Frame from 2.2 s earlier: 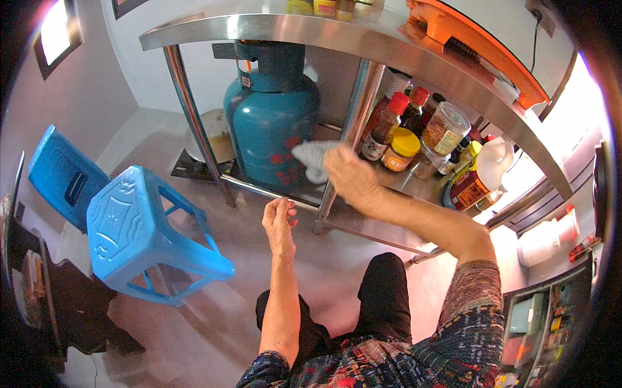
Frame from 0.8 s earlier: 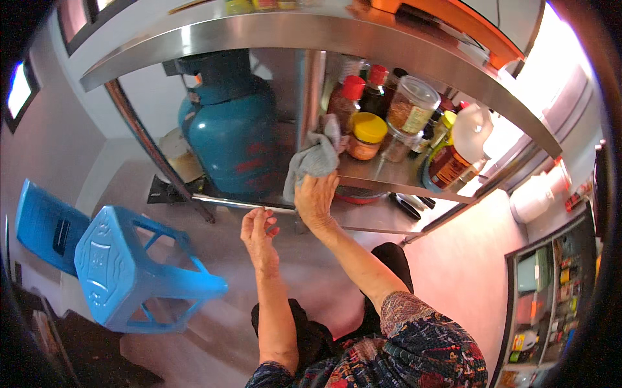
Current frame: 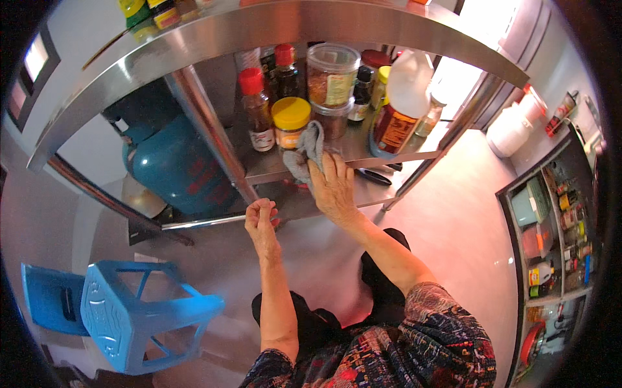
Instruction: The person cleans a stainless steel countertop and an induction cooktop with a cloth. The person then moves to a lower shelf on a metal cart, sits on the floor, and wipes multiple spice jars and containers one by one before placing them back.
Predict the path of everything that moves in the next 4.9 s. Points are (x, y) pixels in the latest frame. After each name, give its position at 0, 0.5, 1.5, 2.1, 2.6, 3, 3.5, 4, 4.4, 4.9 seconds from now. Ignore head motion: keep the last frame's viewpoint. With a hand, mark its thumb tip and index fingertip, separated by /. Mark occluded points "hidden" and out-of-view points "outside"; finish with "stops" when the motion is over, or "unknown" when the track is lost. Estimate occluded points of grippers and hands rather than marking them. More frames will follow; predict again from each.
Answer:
grey cleaning cloth: (306, 153) (400, 178) (440, 116) (391, 192) (390, 195) (385, 194) (396, 192) (400, 190) (404, 190) (408, 193)
large translucent plastic jug: (401, 105) (401, 105) (431, 118) (376, 247) (331, 246) (319, 243) stops
stacked clear jars of chili flakes: (331, 85) (331, 85) (331, 85) (331, 85) (331, 85) (331, 85) (331, 84) (340, 90) (354, 186) (342, 205)
left hand: (268, 200)/(268, 201) (363, 174)/(344, 157) (436, 117)/(420, 120) (366, 238)/(360, 239) (323, 247)/(318, 248) (301, 243)/(294, 234) (351, 107)/(301, 77) (354, 120)/(307, 90) (371, 212)/(326, 182) (355, 220)/(331, 204)
right hand: (317, 180)/(314, 160) (410, 186)/(417, 165) (427, 143)/(446, 123) (398, 188)/(390, 180) (395, 192)/(391, 186) (392, 192)/(387, 187) (404, 190)/(395, 180) (409, 188)/(399, 176) (409, 186)/(401, 173) (416, 191)/(407, 177)

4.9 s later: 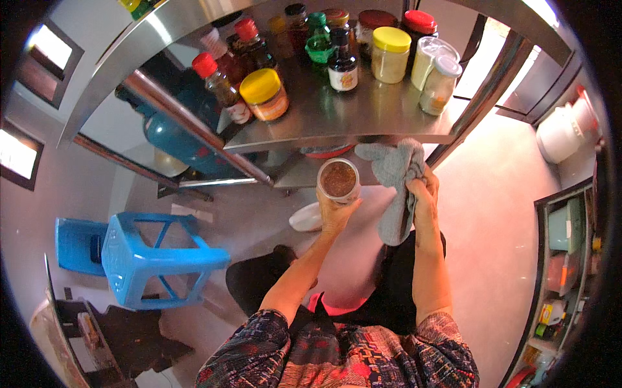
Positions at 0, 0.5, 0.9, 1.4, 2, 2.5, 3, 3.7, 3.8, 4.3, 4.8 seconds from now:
grey cleaning cloth: (399, 182) (415, 191) (416, 192) (410, 189) (434, 194) (431, 191) (424, 191) (433, 191) (436, 190) (452, 193) (433, 185)
stacked clear jars of chili flakes: (338, 182) (358, 162) (360, 156) stops
small white-capped spice bottle: (439, 84) (439, 84) (439, 84) (439, 84) (434, 80) (348, 93) (297, 77) (298, 86) stops
clear-lidded tub of pale powder: (429, 60) (429, 60) (429, 60) (429, 60) (429, 60) (429, 60) (429, 60) (436, 60) (439, 63) (380, 166) (324, 169)
left hand: (356, 200)/(331, 179) (373, 169)/(345, 150) (370, 168)/(338, 153) (333, 120)/(295, 95) (452, 90)/(423, 58) (371, 103)/(338, 78) (319, 87)/(278, 58) (448, 76)/(427, 35) (449, 81)/(429, 37) (395, 194)/(369, 129) (340, 175)/(309, 158)
right hand: (410, 181)/(402, 162) (426, 192)/(420, 176) (429, 194)/(422, 174) (425, 190)/(415, 172) (451, 193)/(437, 169) (447, 192)/(435, 171) (440, 193)/(428, 169) (444, 195)/(432, 176) (448, 192)/(436, 173) (479, 189)/(462, 163) (454, 182)/(441, 171)

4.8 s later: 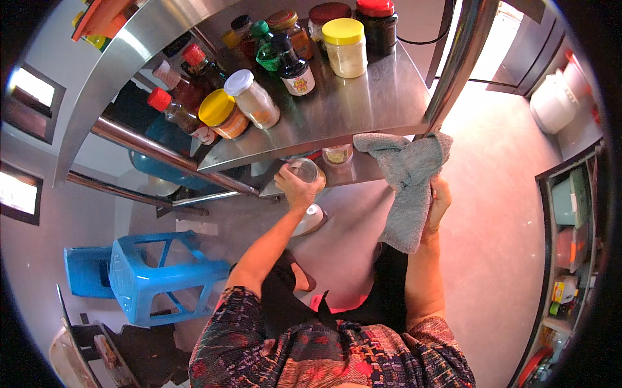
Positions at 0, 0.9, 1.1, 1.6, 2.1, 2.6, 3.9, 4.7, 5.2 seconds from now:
grey cleaning cloth: (409, 180) (403, 179) (409, 179) (420, 181) (407, 177) (404, 179) (426, 185) (416, 173) (423, 134)
tall yellow-lidded jar of white powder: (345, 48) (345, 48) (341, 41) (360, 77) (201, 151) (186, 87) (197, 90) stops
dark jar with bright red lid: (377, 24) (377, 24) (377, 24) (377, 24) (377, 24) (377, 24) (382, 41) (358, 92) (352, 93)
left hand: (321, 177)/(287, 164) (371, 105)/(321, 66) (366, 57)/(310, 32) (383, 101)/(340, 62) (233, 147)/(185, 148) (221, 82)/(153, 82) (411, 31)/outside (379, 110)/(332, 45) (381, 129)/(340, 78)
right hand: (433, 175)/(417, 164) (428, 178)/(409, 162) (437, 178)/(417, 159) (447, 180)/(428, 167) (435, 175)/(417, 161) (428, 176)/(409, 168) (450, 187)/(429, 167) (436, 169)/(428, 152) (422, 131)/(436, 105)

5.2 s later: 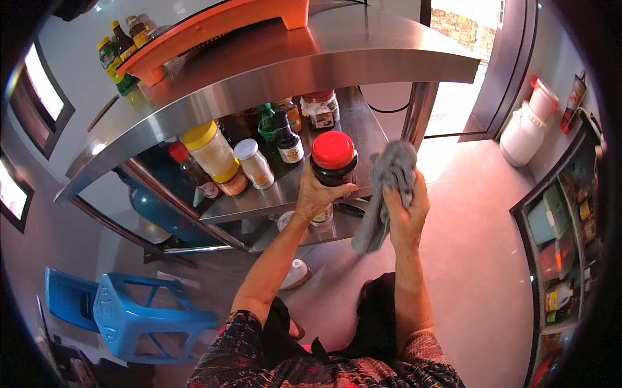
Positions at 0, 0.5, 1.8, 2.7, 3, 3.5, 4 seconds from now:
grey cleaning cloth: (387, 189) (303, 199) (300, 227) (317, 214) (298, 222) (303, 223) (293, 216)
dark jar with bright red lid: (333, 161) (321, 228) (284, 222) (290, 238) (286, 245) (275, 234) (304, 250)
left hand: (356, 188)/(324, 148) (340, 234)/(318, 196) (308, 246)/(283, 211) (309, 267)/(280, 220) (305, 275)/(281, 222) (299, 263)/(270, 218) (312, 284)/(291, 226)
right hand: (386, 187)/(396, 166) (316, 207)/(312, 186) (302, 247)/(311, 221) (329, 213)/(331, 192) (312, 218)/(301, 210) (307, 238)/(304, 219) (320, 219)/(311, 209)

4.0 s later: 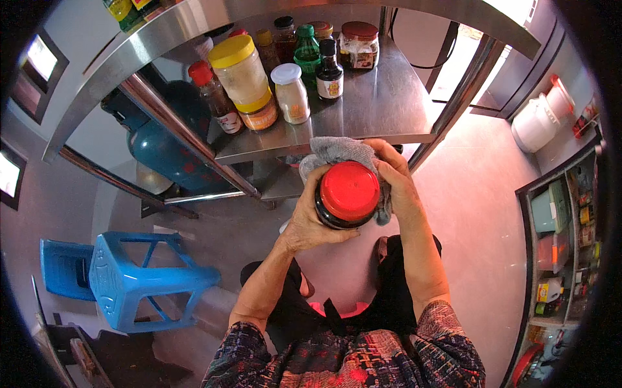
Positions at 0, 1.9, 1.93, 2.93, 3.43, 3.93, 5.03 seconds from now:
grey cleaning cloth: (342, 155) (333, 166) (337, 161) (334, 194) (355, 180) (339, 171) (325, 161)
dark jar with bright red lid: (347, 196) (296, 166) (299, 166) (283, 167) (318, 168) (288, 176) (292, 187)
left hand: (355, 235)/(334, 168) (314, 193)/(292, 152) (319, 194)/(294, 153) (279, 198)/(278, 153) (314, 197)/(282, 148) (316, 189)/(291, 162) (305, 215)/(286, 165)
right hand: (374, 160)/(362, 149) (334, 206)/(337, 184) (333, 200)/(338, 177) (329, 203)/(334, 184) (364, 164)/(347, 146) (329, 209)/(342, 179) (336, 188)/(331, 154)

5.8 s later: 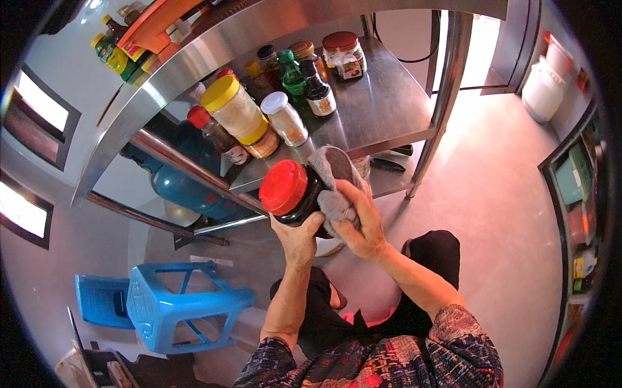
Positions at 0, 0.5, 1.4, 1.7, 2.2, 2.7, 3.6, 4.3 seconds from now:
grey cleaning cloth: (335, 184) (325, 175) (377, 211) (407, 188) (407, 181) (437, 180) stops
dark jar with bright red lid: (294, 194) (340, 219) (294, 181) (319, 130) (324, 111) stops
labelled glass jar with maroon lid: (344, 55) (344, 55) (344, 55) (344, 55) (344, 55) (344, 55) (363, 58) (382, 76)
left hand: (326, 215)/(291, 184) (359, 255)/(324, 191) (322, 191)/(272, 169) (352, 139)/(297, 122) (352, 118)/(296, 112) (379, 63)/(341, 45) (375, 61)/(352, 44) (414, 88)/(352, 67)
right hand: (338, 215)/(341, 180) (349, 173)/(332, 180) (379, 201)/(368, 204) (417, 165)/(404, 161) (414, 167)/(401, 161) (444, 165)/(434, 159) (451, 172)/(437, 159) (461, 171)/(443, 162)

